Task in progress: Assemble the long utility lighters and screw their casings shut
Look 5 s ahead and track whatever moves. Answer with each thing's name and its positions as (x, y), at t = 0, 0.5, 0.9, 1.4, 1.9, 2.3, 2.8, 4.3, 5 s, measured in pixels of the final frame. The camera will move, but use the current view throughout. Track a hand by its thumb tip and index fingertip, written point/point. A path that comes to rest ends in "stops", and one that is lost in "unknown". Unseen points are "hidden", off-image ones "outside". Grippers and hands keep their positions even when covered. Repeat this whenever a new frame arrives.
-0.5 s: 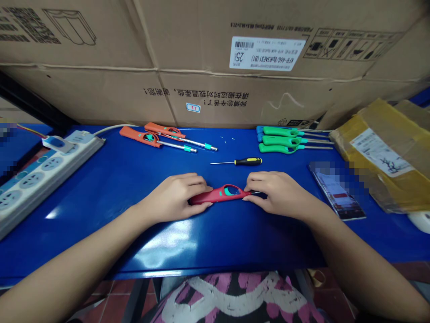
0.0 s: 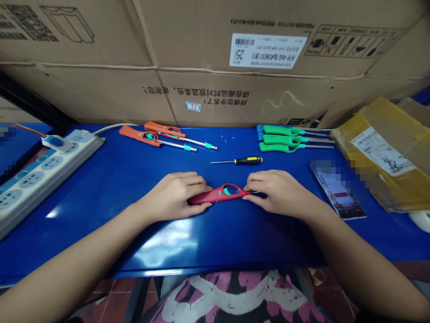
red lighter casing half: (216, 194) (216, 194) (215, 196) (213, 177) (208, 174) stops
left hand: (210, 203)/(212, 193) (210, 203)/(211, 194) (209, 205)/(209, 195) (206, 187)/(206, 177) (205, 183)/(205, 173) (214, 200)/(219, 197) (214, 201)/(224, 199) (206, 203)/(209, 198) (205, 202)/(211, 202)
right hand: (245, 197)/(246, 193) (244, 197)/(248, 195) (243, 198)/(247, 196) (245, 179)/(242, 170) (232, 209)/(222, 195) (234, 201)/(226, 197) (231, 198)/(231, 197) (240, 193)/(235, 197) (239, 192)/(235, 196)

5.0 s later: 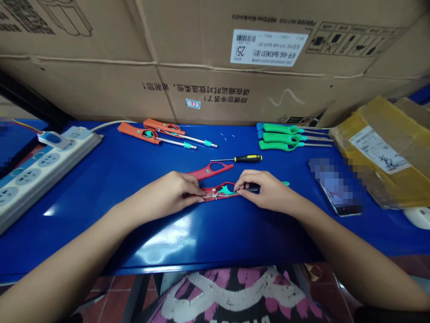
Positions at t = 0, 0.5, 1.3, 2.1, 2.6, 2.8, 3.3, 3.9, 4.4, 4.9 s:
left hand: (206, 200)/(211, 200) (199, 199)/(207, 198) (200, 194)/(202, 195) (205, 176)/(205, 162) (216, 204)/(226, 200) (217, 201)/(226, 199) (217, 202)/(226, 199) (217, 202)/(225, 198) (203, 176)/(204, 161) (203, 182)/(213, 173)
right hand: (239, 189)/(235, 193) (239, 189)/(235, 193) (240, 190)/(235, 193) (235, 193)/(233, 194) (236, 197)/(232, 200) (236, 197)/(232, 199) (238, 199)/(238, 201) (240, 201)/(242, 205) (242, 191)/(235, 191) (237, 197)/(227, 192)

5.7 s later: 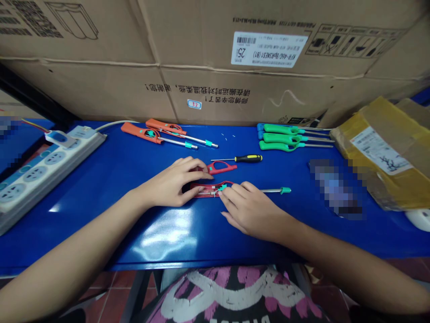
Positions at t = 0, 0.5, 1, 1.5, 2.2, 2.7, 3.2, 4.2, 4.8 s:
red lighter casing half: (212, 168) (212, 168) (212, 168) (212, 168) (212, 168) (211, 169) (209, 168) (221, 176) (217, 187)
left hand: (203, 187)/(214, 180) (202, 188)/(216, 184) (207, 197)/(222, 197) (208, 197)/(220, 197) (195, 185)/(207, 185) (200, 172)/(204, 160) (198, 171)/(201, 167) (202, 173)/(210, 170) (208, 196)/(216, 182)
right hand: (223, 213)/(223, 200) (230, 216)/(223, 199) (234, 214)/(224, 198) (234, 216)/(223, 197) (241, 191)/(244, 192) (241, 184)/(243, 184) (243, 178)/(237, 168) (245, 166)/(240, 170) (247, 194)/(246, 192)

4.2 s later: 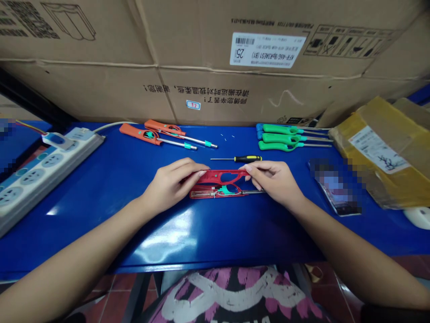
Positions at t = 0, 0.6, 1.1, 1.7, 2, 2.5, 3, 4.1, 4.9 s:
red utility lighter body: (228, 192) (228, 193) (229, 192) (229, 192) (229, 192) (229, 192) (228, 190) (232, 187) (233, 178)
red lighter casing half: (220, 177) (216, 187) (217, 190) (216, 191) (216, 191) (217, 191) (218, 190) (222, 186) (221, 176)
left hand: (202, 174)/(210, 171) (208, 197)/(216, 183) (211, 200)/(216, 187) (210, 200)/(215, 189) (208, 201)/(212, 190) (208, 200)/(211, 192) (216, 197)/(220, 190) (218, 196)/(226, 186) (213, 175)/(212, 172)
right hand: (245, 167)/(239, 171) (247, 195)/(245, 192) (248, 193)/(247, 194) (247, 194)/(246, 194) (246, 195)/(244, 193) (244, 196)/(245, 193) (232, 193)/(228, 186) (232, 193)/(226, 180) (242, 183)/(238, 177)

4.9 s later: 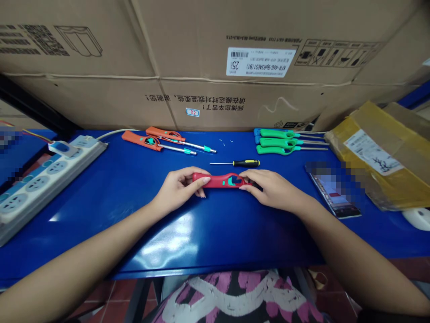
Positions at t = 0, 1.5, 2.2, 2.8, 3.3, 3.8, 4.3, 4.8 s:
red utility lighter body: (232, 182) (236, 192) (239, 196) (236, 191) (244, 190) (252, 192) stops
red lighter casing half: (220, 180) (224, 193) (228, 195) (225, 191) (233, 191) (239, 193) stops
black and yellow screwdriver: (239, 163) (238, 164) (242, 167) (253, 158) (258, 152) (256, 164) (250, 161) (247, 164)
small silver screw: (231, 141) (231, 141) (231, 141) (231, 141) (228, 146) (216, 178) (212, 175) (210, 180)
left hand: (212, 179)/(211, 176) (217, 197)/(220, 195) (218, 201)/(222, 195) (215, 193)/(219, 179) (216, 202)/(222, 190) (225, 207)/(228, 188) (213, 185)/(213, 177) (211, 183)/(212, 182)
right hand: (241, 187)/(236, 181) (236, 181)/(234, 176) (249, 172)/(245, 167) (256, 163)/(256, 162) (263, 155)/(263, 154) (261, 157)/(260, 158) (267, 146)/(259, 154) (262, 150)/(255, 156)

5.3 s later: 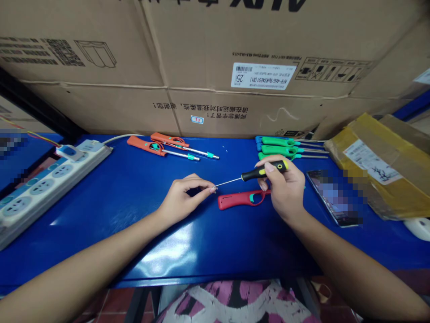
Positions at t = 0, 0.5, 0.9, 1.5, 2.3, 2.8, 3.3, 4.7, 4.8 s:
black and yellow screwdriver: (251, 175) (252, 177) (254, 181) (252, 182) (249, 183) (249, 183) (250, 189) stops
small silver screw: (215, 187) (216, 187) (217, 192) (218, 194) (217, 193) (219, 199) (223, 206) hidden hidden
left hand: (216, 190)/(216, 190) (215, 189)/(217, 190) (215, 191)/(218, 192) (217, 195)/(220, 195) (215, 195)/(217, 195) (223, 207)/(224, 195) (226, 213)/(230, 199) (224, 204)/(228, 205) (224, 205)/(228, 205)
right hand: (265, 162)/(259, 167) (265, 166)/(259, 169) (267, 169)/(261, 172) (265, 170)/(259, 173) (246, 181)/(252, 180) (256, 173)/(252, 172) (245, 190)/(246, 183) (258, 188)/(254, 180) (254, 188)/(253, 180)

